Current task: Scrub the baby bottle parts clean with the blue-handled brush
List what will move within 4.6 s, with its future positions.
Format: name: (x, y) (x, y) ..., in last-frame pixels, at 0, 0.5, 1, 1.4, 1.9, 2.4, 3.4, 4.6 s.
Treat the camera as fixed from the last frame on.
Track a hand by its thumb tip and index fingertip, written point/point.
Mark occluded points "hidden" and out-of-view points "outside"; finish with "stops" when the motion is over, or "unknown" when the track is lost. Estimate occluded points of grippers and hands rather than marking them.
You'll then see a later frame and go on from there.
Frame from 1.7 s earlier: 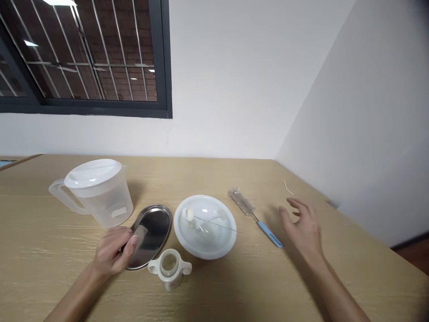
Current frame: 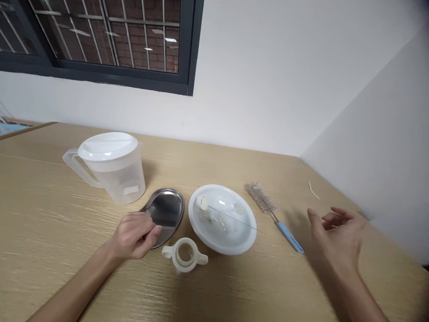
blue-handled bottle brush: (273, 216) (273, 216) (273, 216) (273, 216) (273, 216) (273, 216) (273, 216) (282, 211)
right hand: (308, 210)/(333, 209) (315, 218)/(324, 209) (321, 221)/(314, 217) (328, 214)/(317, 213) (313, 212)/(322, 210) (310, 213)/(328, 217) (289, 220)/(305, 233) (283, 222)/(302, 241)

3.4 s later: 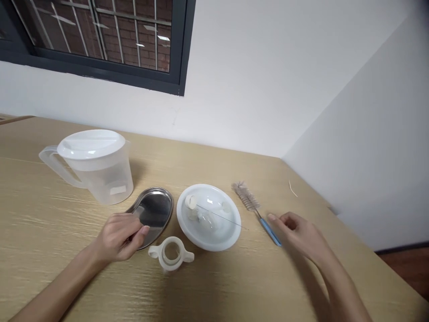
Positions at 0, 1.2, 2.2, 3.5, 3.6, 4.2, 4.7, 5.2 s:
blue-handled bottle brush: (257, 212) (265, 209) (284, 201) (239, 210) (234, 211) (229, 212) (229, 213) (225, 213)
clear plastic bottle cap: (205, 220) (205, 220) (211, 219) (171, 197) (171, 198) (172, 202) stops
left hand: (144, 224)/(135, 243) (143, 222)/(133, 242) (200, 220)/(216, 217) (165, 207)/(153, 184) (166, 209)/(153, 184) (166, 213)/(153, 185) stops
right hand: (270, 216)/(284, 228) (265, 219)/(281, 235) (284, 211)/(287, 220) (258, 229)/(249, 228) (253, 230)/(246, 225) (245, 231)/(240, 221) (244, 232)/(240, 220) (241, 233)/(236, 221)

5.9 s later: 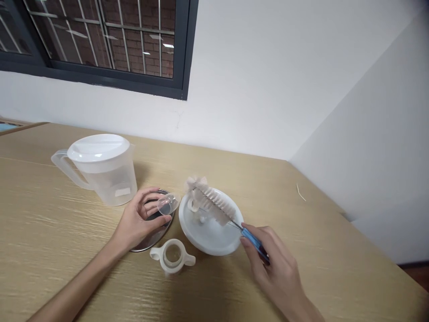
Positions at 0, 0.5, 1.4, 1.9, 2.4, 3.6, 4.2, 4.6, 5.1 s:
blue-handled bottle brush: (227, 217) (224, 219) (227, 217) (220, 223) (222, 220) (224, 220) (226, 219) (225, 218) (220, 224)
left hand: (170, 215)/(158, 191) (169, 208)/(163, 196) (165, 202)/(167, 202) (168, 210)/(171, 204) (169, 220)/(171, 201) (170, 224)/(168, 200) (170, 224)/(168, 200) (168, 219)/(168, 198) (169, 220)/(167, 199)

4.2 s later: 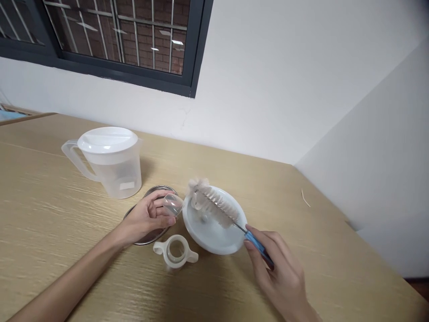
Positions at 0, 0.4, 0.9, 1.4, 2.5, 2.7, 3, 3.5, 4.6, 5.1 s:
blue-handled bottle brush: (231, 219) (229, 217) (224, 224) (224, 223) (226, 222) (223, 226) (225, 220) (228, 219) stops

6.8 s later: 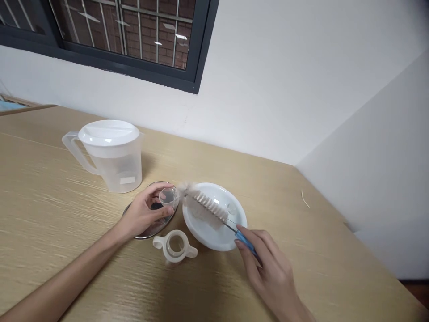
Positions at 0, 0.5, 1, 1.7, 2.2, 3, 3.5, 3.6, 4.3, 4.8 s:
blue-handled bottle brush: (221, 220) (222, 218) (221, 218) (231, 214) (230, 215) (230, 216) (219, 222) (219, 220) (220, 222) (227, 221)
clear plastic bottle cap: (169, 197) (173, 198) (174, 198) (173, 197) (172, 197) (175, 199) (175, 203) stops

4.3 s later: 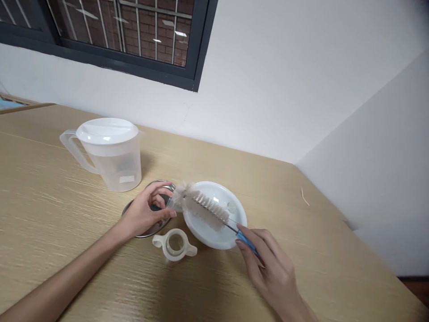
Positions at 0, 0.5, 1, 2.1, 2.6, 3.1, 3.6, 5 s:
blue-handled bottle brush: (220, 220) (227, 219) (231, 214) (231, 215) (231, 213) (231, 213) (231, 214) (234, 210)
left hand: (176, 212)/(171, 186) (177, 212)/(175, 191) (177, 211)/(175, 196) (175, 214)/(172, 183) (174, 210)/(170, 182) (175, 212)/(172, 184) (177, 214)/(175, 191) (173, 197)/(171, 188)
right hand: (245, 243)/(239, 227) (249, 242)/(244, 226) (251, 238)/(246, 223) (251, 240)/(247, 225) (249, 239)/(245, 225) (250, 238)/(245, 224) (250, 240)/(246, 224) (253, 235)/(249, 221)

